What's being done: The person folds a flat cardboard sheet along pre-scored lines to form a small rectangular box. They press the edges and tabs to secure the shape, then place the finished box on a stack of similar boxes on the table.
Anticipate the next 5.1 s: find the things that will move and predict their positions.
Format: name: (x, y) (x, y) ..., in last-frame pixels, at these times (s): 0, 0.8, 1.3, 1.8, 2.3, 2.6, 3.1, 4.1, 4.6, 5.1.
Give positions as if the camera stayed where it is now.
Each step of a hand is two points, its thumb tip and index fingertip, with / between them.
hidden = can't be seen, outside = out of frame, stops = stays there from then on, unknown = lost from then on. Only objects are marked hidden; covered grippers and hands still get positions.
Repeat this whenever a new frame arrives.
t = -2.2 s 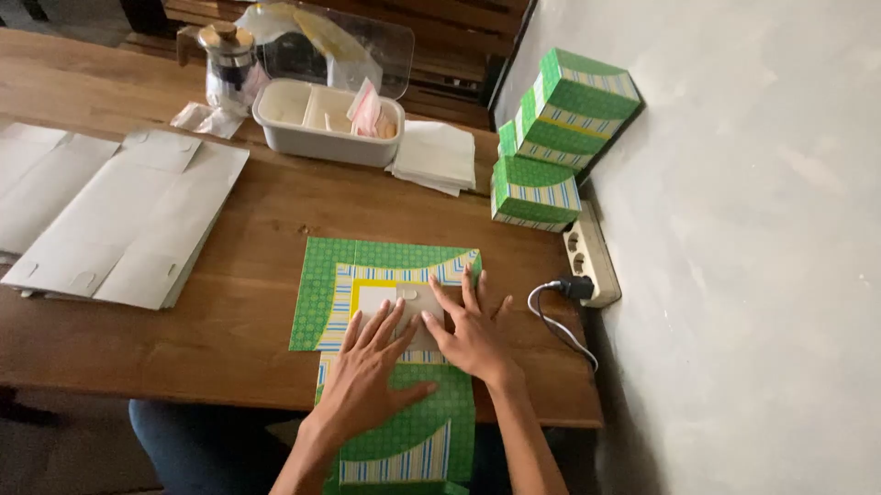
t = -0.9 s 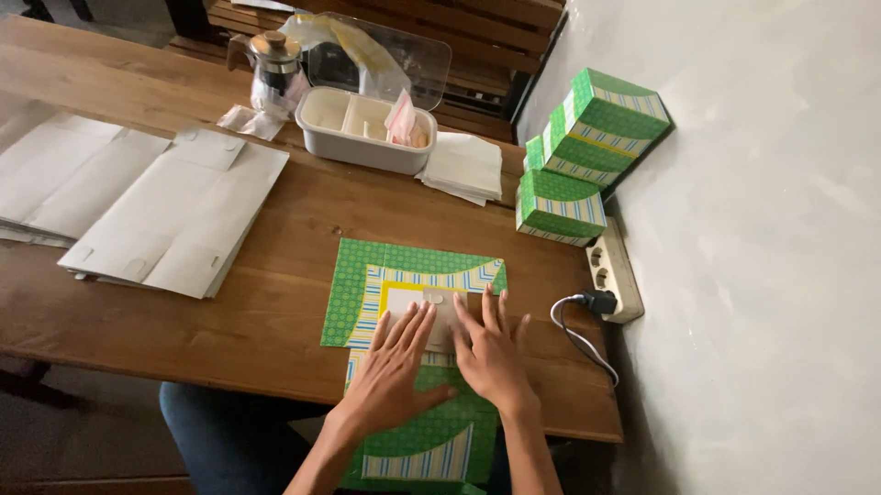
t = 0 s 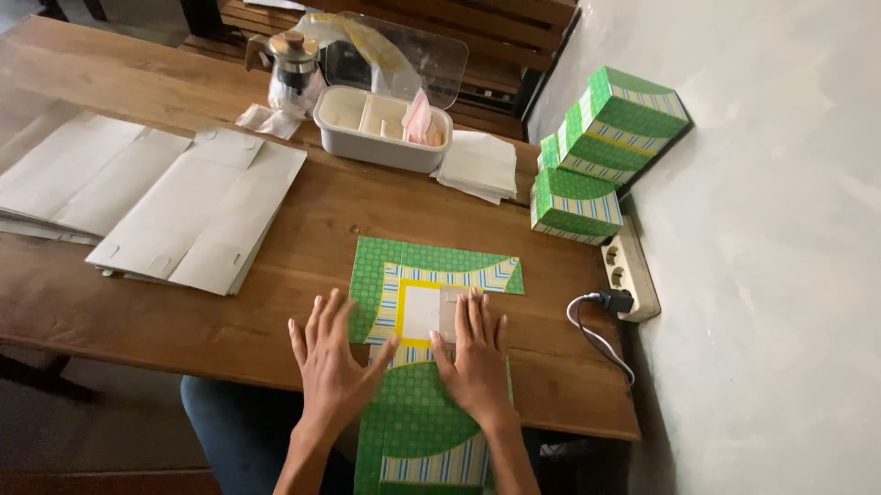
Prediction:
left hand: (398, 340)/(356, 300) (410, 340)/(359, 296) (403, 303)/(350, 273) (411, 296)/(382, 252) (409, 242)/(390, 242) (388, 248)/(380, 241) (382, 265)/(388, 250) (388, 366)/(365, 308) (424, 395)/(416, 331) (424, 397)/(419, 338)
right hand: (434, 335)/(463, 293) (433, 335)/(462, 295) (435, 333)/(464, 295) (435, 333)/(463, 294) (430, 336)/(459, 296) (434, 333)/(460, 293) (433, 334)/(461, 294) (433, 332)/(461, 294) (437, 333)/(458, 294) (425, 342)/(431, 298)

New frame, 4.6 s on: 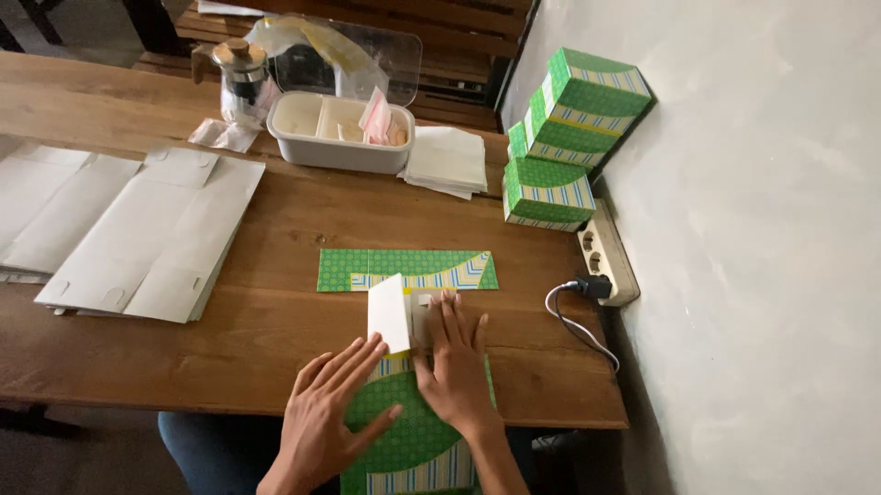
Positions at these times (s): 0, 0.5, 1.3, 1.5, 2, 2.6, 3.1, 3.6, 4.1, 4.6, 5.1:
left hand: (400, 409)/(385, 343) (402, 410)/(391, 349) (391, 360)/(375, 306) (389, 328)/(376, 281) (404, 388)/(375, 328) (396, 388)/(375, 332) (394, 320)/(378, 280) (401, 363)/(375, 313) (395, 394)/(375, 348) (379, 329)/(374, 295) (390, 351)/(379, 311)
right hand: (412, 342)/(431, 299) (398, 353)/(402, 306) (395, 358)/(409, 309) stops

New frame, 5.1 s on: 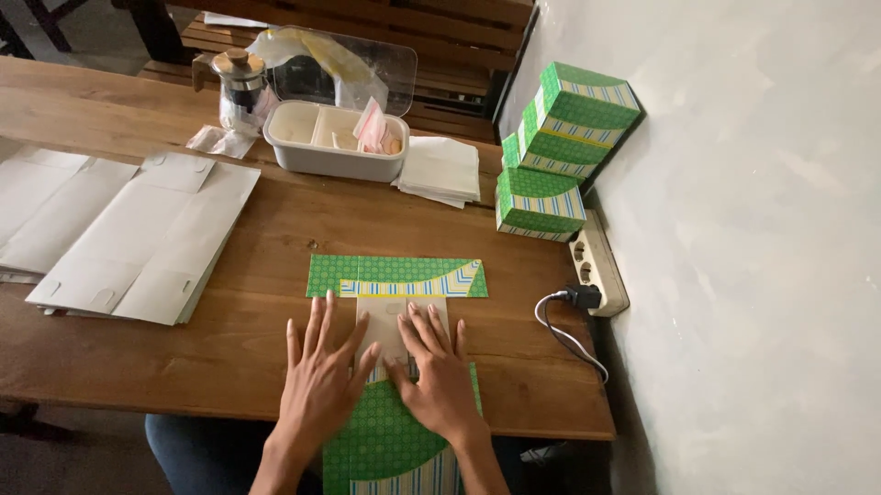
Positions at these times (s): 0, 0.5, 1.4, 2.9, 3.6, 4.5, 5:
green patterned cardboard box blank: (401, 373) (400, 372) (401, 372) (256, 281) (355, 332) (364, 337) (364, 341)
left hand: (378, 354)/(368, 315) (373, 399)/(367, 352) (393, 361)/(356, 300) (204, 250)/(226, 248) (423, 362)/(428, 346) (395, 298)/(380, 229) (405, 295)/(408, 279)
right hand: (386, 358)/(399, 315) (388, 358)/(399, 316) (392, 360)/(403, 310) (469, 332)/(462, 314) (530, 334)/(522, 310) (514, 346)/(511, 316) (511, 344)/(509, 319)

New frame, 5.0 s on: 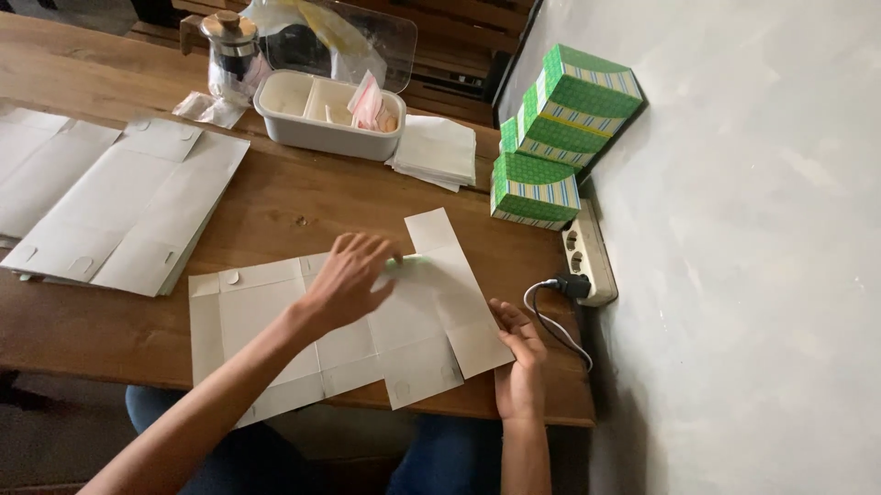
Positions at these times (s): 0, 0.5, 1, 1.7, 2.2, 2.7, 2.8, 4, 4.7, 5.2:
green patterned cardboard box blank: (352, 323) (352, 321) (371, 306) (366, 304) stops
left hand: (396, 279)/(400, 262) (427, 342)/(396, 255) (429, 378)/(440, 284) (424, 368)/(429, 271) (431, 343)/(435, 281) (432, 350)/(430, 277) (433, 363)/(430, 276) (435, 367)/(426, 278) stops
right hand: (500, 332)/(500, 307) (495, 336)/(500, 308) (526, 357)/(529, 321) (450, 373)/(462, 326) (442, 373)/(440, 335) (444, 411)/(450, 365) (444, 406)/(449, 363) (429, 306)/(444, 275) (441, 375)/(449, 332) (436, 288)/(448, 262)

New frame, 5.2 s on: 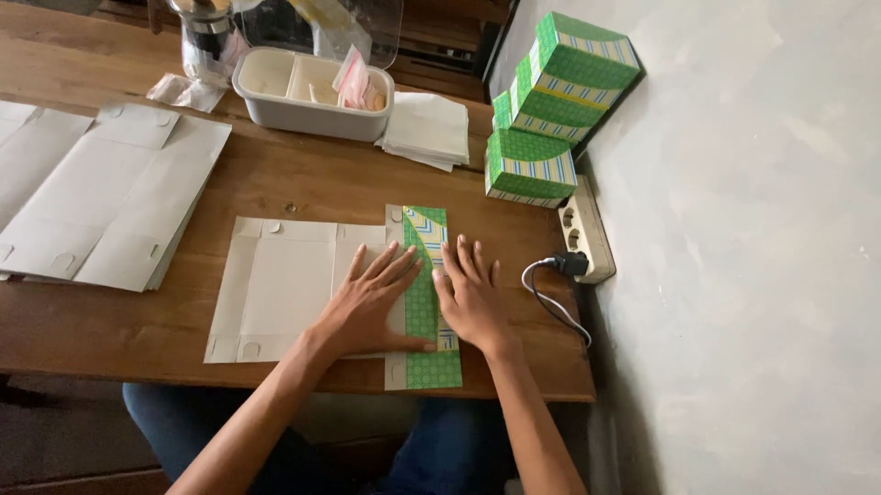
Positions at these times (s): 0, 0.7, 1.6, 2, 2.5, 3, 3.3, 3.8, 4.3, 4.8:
green patterned cardboard box blank: (357, 290) (356, 294) (391, 218) (381, 255) (379, 266) stops
left hand: (437, 354)/(421, 262) (409, 275)/(409, 266) (310, 221)/(347, 192) (257, 197)/(342, 205) (387, 359)/(389, 316) (414, 395)/(428, 368) (415, 400)/(422, 373) (420, 418)/(415, 344) (422, 415)/(416, 344) (420, 406)/(417, 344)
right hand: (431, 272)/(442, 245) (402, 296)/(426, 250) (544, 242)/(528, 225) (421, 389)/(387, 385) (403, 414)/(378, 393) (506, 400)/(499, 375) (476, 401)/(460, 369) (431, 418)/(423, 376) (434, 381)/(434, 340) (427, 388)/(427, 344)

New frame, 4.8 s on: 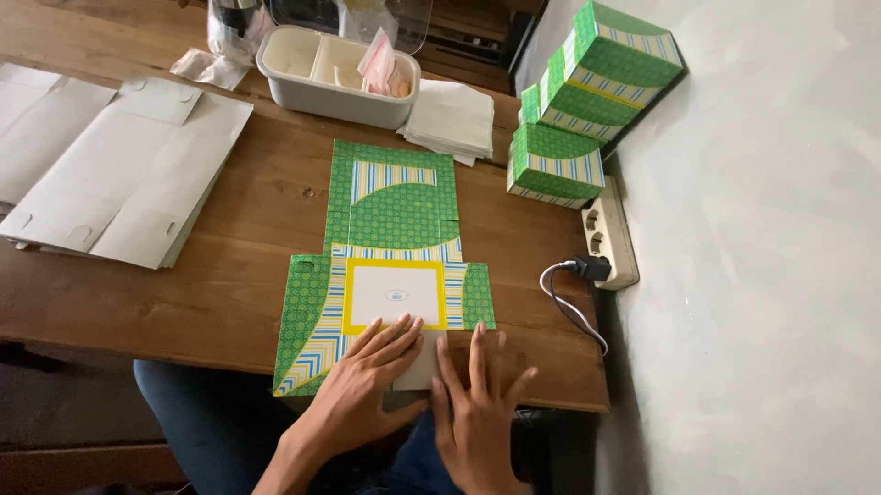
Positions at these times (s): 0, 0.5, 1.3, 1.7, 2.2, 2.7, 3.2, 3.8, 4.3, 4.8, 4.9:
left hand: (426, 402)/(427, 338) (428, 405)/(428, 342) (358, 393)/(351, 334) (276, 393)/(215, 367) (286, 385)/(270, 368) (330, 395)/(317, 364) (366, 413)/(359, 374) (344, 405)/(339, 368) (360, 374)/(347, 326) (368, 424)/(339, 363) (369, 430)/(336, 371)
right hand: (434, 384)/(437, 339) (440, 409)/(440, 368) (397, 358)/(398, 303) (391, 353)/(381, 304) (390, 351)/(377, 302) (383, 353)/(387, 298) (406, 355)/(380, 319) (359, 368)/(360, 328) stops

